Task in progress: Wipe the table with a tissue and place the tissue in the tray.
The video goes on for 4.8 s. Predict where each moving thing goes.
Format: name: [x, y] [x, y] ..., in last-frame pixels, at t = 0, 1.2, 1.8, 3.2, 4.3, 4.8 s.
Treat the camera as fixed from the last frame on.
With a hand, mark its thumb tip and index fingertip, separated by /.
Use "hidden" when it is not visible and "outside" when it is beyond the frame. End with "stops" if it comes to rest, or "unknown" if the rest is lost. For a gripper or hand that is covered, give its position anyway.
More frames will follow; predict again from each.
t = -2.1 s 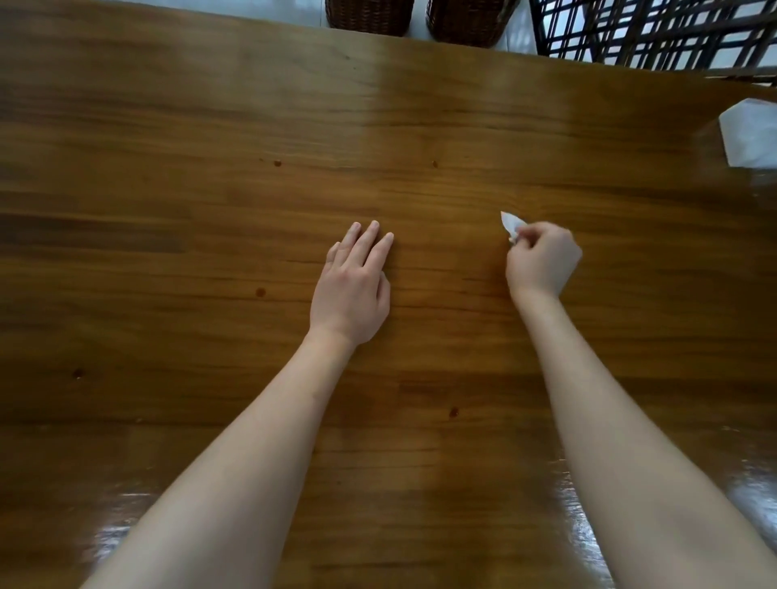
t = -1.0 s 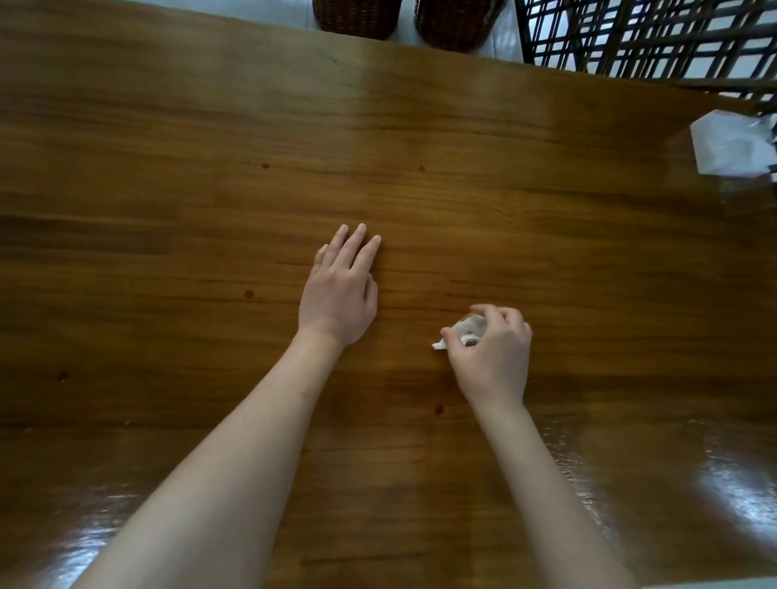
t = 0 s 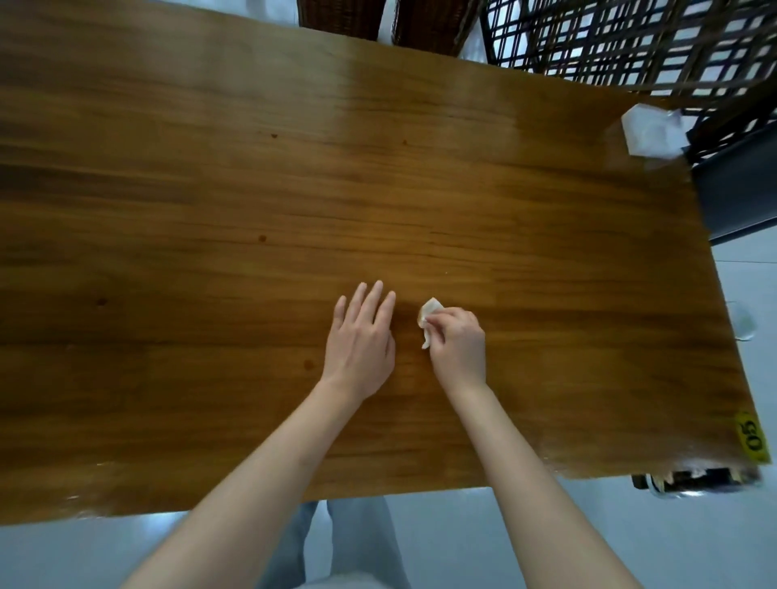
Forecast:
crumpled white tissue: [429, 316] [366, 357] [304, 377] [256, 244] [257, 268] [85, 299]
left hand: [385, 327]/[388, 288] [285, 357]/[280, 314] [229, 342]/[224, 299] [219, 230]/[215, 194] [76, 275]/[71, 236] outside
right hand: [431, 320]/[427, 313] [375, 358]/[365, 349] [309, 387]/[301, 377] [265, 258]/[255, 251] [267, 271]/[259, 266] [95, 303]/[88, 294]

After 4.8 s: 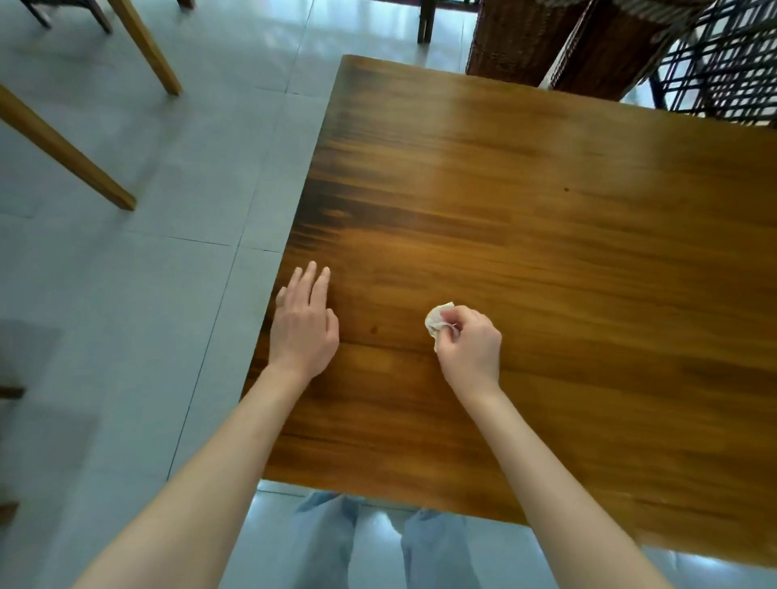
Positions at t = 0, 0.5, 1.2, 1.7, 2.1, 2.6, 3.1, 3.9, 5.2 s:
crumpled white tissue: [439, 319] [369, 338] [434, 320] [464, 308] [399, 337] [402, 339] [487, 237] [561, 165] [491, 167]
left hand: [332, 306]/[325, 269] [329, 307]/[324, 272] [328, 305]/[323, 272] [328, 306]/[323, 273] [328, 305]/[323, 273] [329, 301]/[323, 273] [417, 226]/[410, 200] [518, 186]/[517, 157] [441, 183]/[438, 157]
right hand: [449, 325]/[441, 316] [373, 349]/[367, 340] [436, 331]/[429, 327] [465, 318]/[457, 311] [401, 351]/[395, 342] [408, 346]/[400, 340] [492, 243]/[482, 237] [576, 167]/[560, 161] [503, 172]/[486, 168]

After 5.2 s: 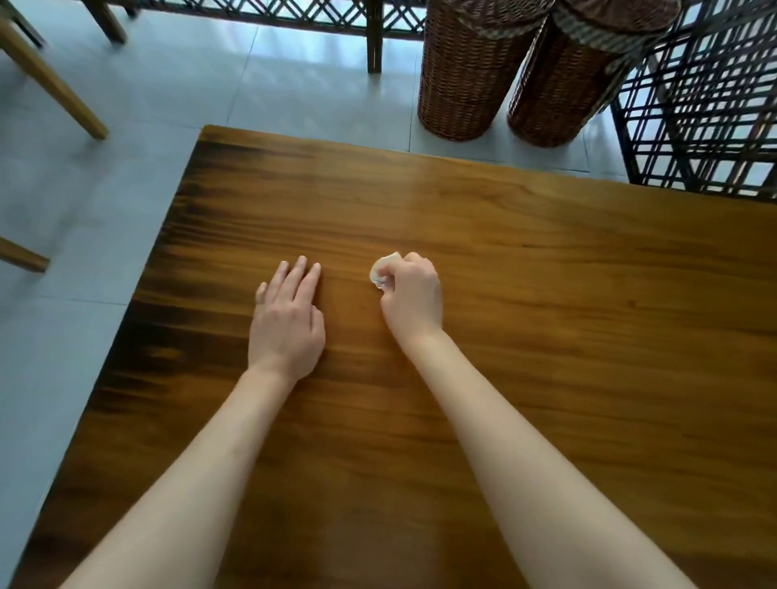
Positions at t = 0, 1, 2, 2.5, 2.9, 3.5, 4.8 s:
crumpled white tissue: [384, 270] [367, 329] [678, 281] [609, 308] [618, 313] [705, 319] [652, 499]
left hand: [315, 297]/[314, 260] [314, 300]/[314, 264] [545, 309]/[541, 273] [546, 309]/[541, 276] [545, 310]/[540, 276] [544, 310]/[540, 276] [576, 440]/[578, 395]
right hand: [398, 277]/[379, 270] [383, 347]/[369, 342] [687, 289]/[666, 287] [624, 327]/[606, 322] [639, 343]/[620, 337] [724, 345]/[700, 334] [663, 530]/[650, 521]

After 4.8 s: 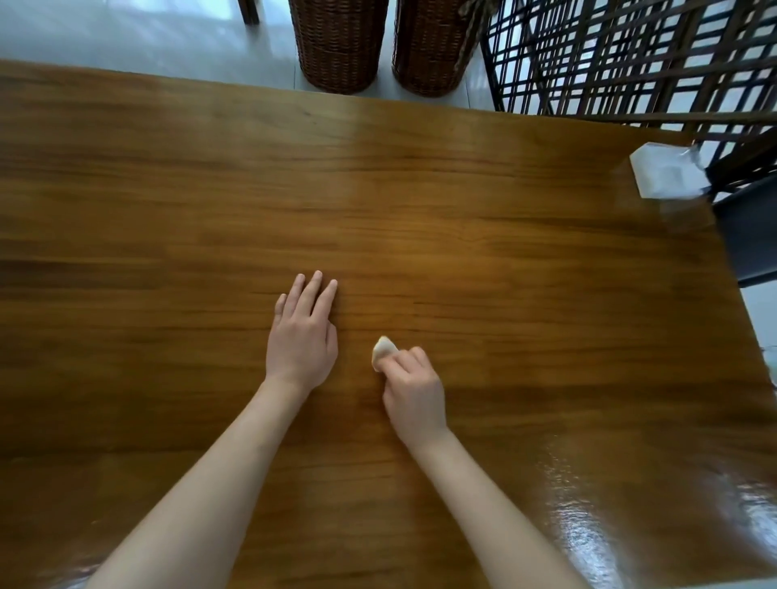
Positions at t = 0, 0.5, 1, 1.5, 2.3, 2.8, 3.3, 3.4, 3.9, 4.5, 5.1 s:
crumpled white tissue: [382, 352] [388, 368] [453, 379] [430, 420] [696, 503] outside outside outside outside [774, 499] [774, 499]
left hand: [327, 316]/[330, 280] [328, 317]/[330, 280] [342, 385]/[349, 338] [288, 526]/[310, 474] outside outside outside outside outside outside outside
right hand: [391, 374]/[379, 368] [396, 395]/[389, 386] [468, 426]/[459, 416] [447, 563]/[428, 541] outside outside outside outside outside outside outside

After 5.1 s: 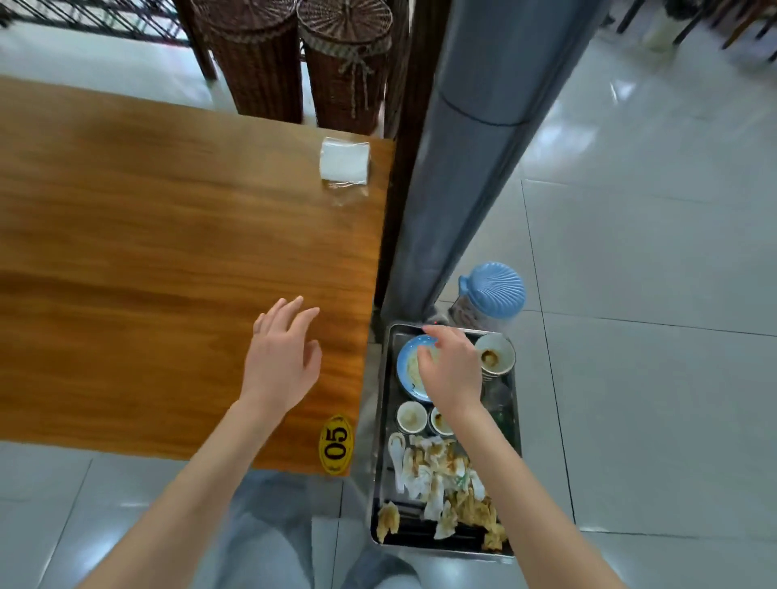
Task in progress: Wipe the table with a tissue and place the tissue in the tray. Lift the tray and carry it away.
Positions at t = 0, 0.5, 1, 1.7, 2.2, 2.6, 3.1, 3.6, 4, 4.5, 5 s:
plastic pack of white napkins: [345, 162] [345, 162] [345, 162] [350, 171] [412, 261] [453, 338] [431, 361] [434, 364] stops
left hand: [314, 340]/[314, 308] [272, 207]/[278, 181] [320, 181]/[315, 146] [327, 187]/[329, 156] [391, 277]/[393, 249] [435, 358]/[432, 332] [417, 378]/[414, 367] [418, 382]/[412, 362] [435, 380]/[424, 353] [492, 421]/[460, 398] [494, 473]/[458, 459]
right hand: [422, 345]/[421, 326] [335, 220]/[354, 194] [354, 188]/[371, 166] [357, 194]/[372, 171] [429, 293]/[434, 266] [471, 360]/[470, 342] [442, 379]/[448, 366] [450, 381]/[453, 364] [476, 387]/[488, 353] [549, 419]/[536, 375] [510, 428]/[489, 389]

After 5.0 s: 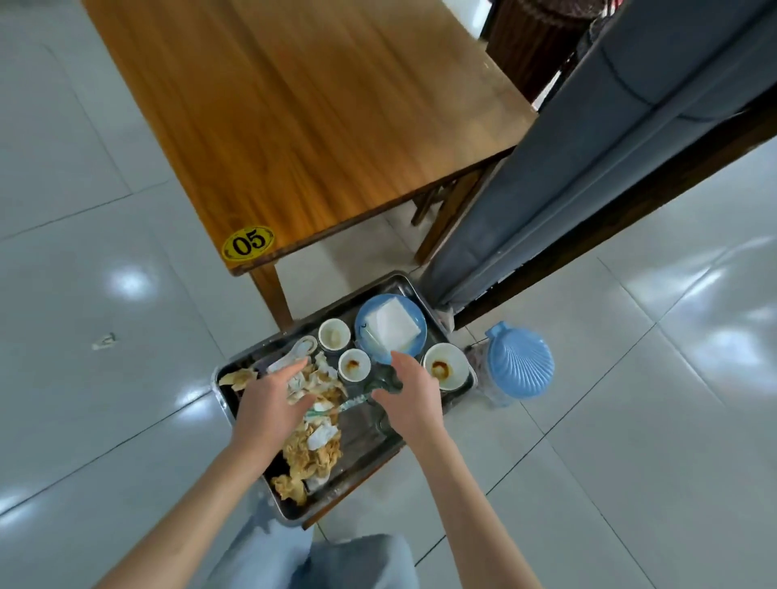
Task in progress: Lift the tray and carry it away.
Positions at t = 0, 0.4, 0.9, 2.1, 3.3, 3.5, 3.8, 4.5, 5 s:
crumpled white tissue: [322, 436] [322, 436] [322, 436] [322, 436] [323, 433] [324, 434] [322, 437] [347, 457] [416, 467]
plastic pack of white napkins: [391, 325] [391, 325] [391, 325] [391, 325] [394, 324] [394, 325] [397, 327] [474, 330] [584, 370]
metal tray of dirty dishes: [342, 395] [342, 395] [342, 395] [342, 395] [351, 389] [351, 389] [351, 392] [390, 400] [458, 419]
left hand: [318, 397]/[307, 357] [315, 356]/[294, 331] [304, 373]/[284, 363] [243, 436]/[228, 423] [243, 444]/[236, 434] [241, 443]/[239, 433] [239, 444]/[238, 433] [241, 442]/[243, 428] [302, 408]/[304, 385]
right hand: [370, 388]/[393, 348] [395, 336]/[396, 303] [393, 322]/[393, 300] [434, 312]/[428, 307] [436, 320]/[426, 307] [437, 321]/[428, 306] [441, 323]/[434, 307] [518, 334]/[508, 315] [619, 395]/[606, 370]

